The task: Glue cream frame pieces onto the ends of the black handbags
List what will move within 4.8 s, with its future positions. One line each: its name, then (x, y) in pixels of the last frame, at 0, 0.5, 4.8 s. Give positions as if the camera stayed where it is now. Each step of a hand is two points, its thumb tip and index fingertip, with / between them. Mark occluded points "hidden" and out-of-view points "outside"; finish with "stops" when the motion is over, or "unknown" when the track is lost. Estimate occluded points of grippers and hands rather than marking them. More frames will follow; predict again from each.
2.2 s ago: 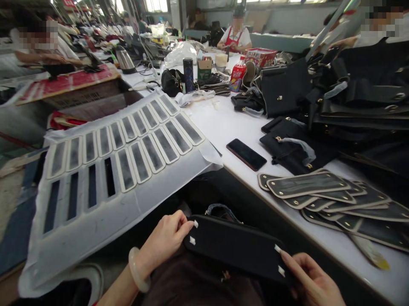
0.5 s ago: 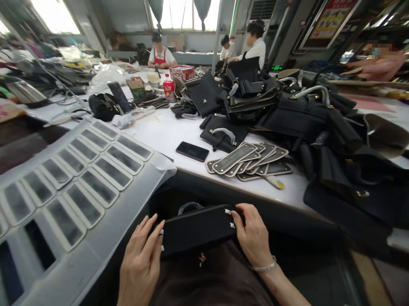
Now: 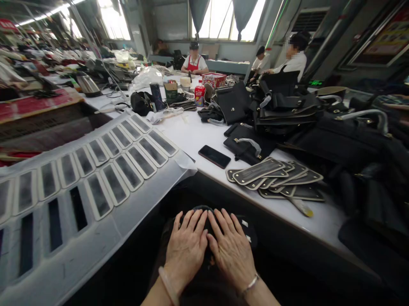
black handbag: (208, 265) (208, 263) outside
black oblong panel with studs: (210, 234) (208, 232) outside
right hand: (210, 234)/(208, 214) (216, 231)/(207, 219) (89, 259)/(98, 250)

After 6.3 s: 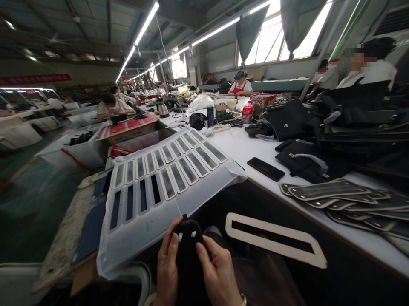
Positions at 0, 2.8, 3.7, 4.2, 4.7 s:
black handbag: (189, 279) (203, 258) (206, 262) (215, 257) (222, 265)
black oblong panel with studs: (189, 272) (204, 251) (207, 257) (221, 254) (224, 262)
left hand: (172, 236)/(177, 223) (195, 260)/(190, 237) (194, 253)/(193, 235) unknown
right hand: (197, 242)/(190, 246) (214, 239)/(212, 219) (217, 245)/(215, 231) (233, 245)/(231, 228) (236, 246)/(236, 219)

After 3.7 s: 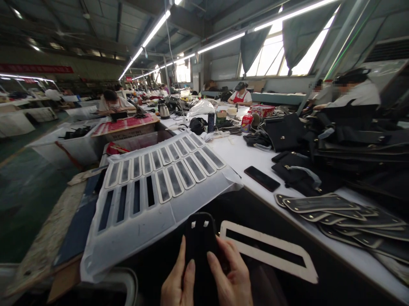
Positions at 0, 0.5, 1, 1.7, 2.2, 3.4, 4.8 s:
black handbag: (199, 270) (209, 266) (217, 274) (213, 258) (214, 286) (213, 261) (207, 268)
black oblong panel with studs: (201, 265) (216, 263) (219, 272) (220, 277) (221, 281) (212, 300) (210, 264)
right hand: (212, 253)/(211, 238) (228, 254)/(227, 237) (232, 255)/(232, 228) unknown

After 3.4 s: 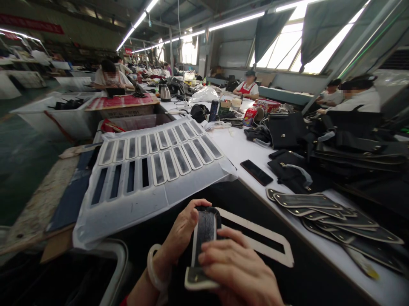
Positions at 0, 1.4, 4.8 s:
black handbag: (204, 242) (198, 247) (174, 250)
black oblong panel with studs: (201, 277) (200, 244) (176, 246)
left hand: (197, 208)/(209, 208) (197, 213)/(201, 208) (163, 231)/(163, 218)
right hand: (211, 290)/(199, 286) (217, 213)/(214, 210) (191, 235)/(192, 258)

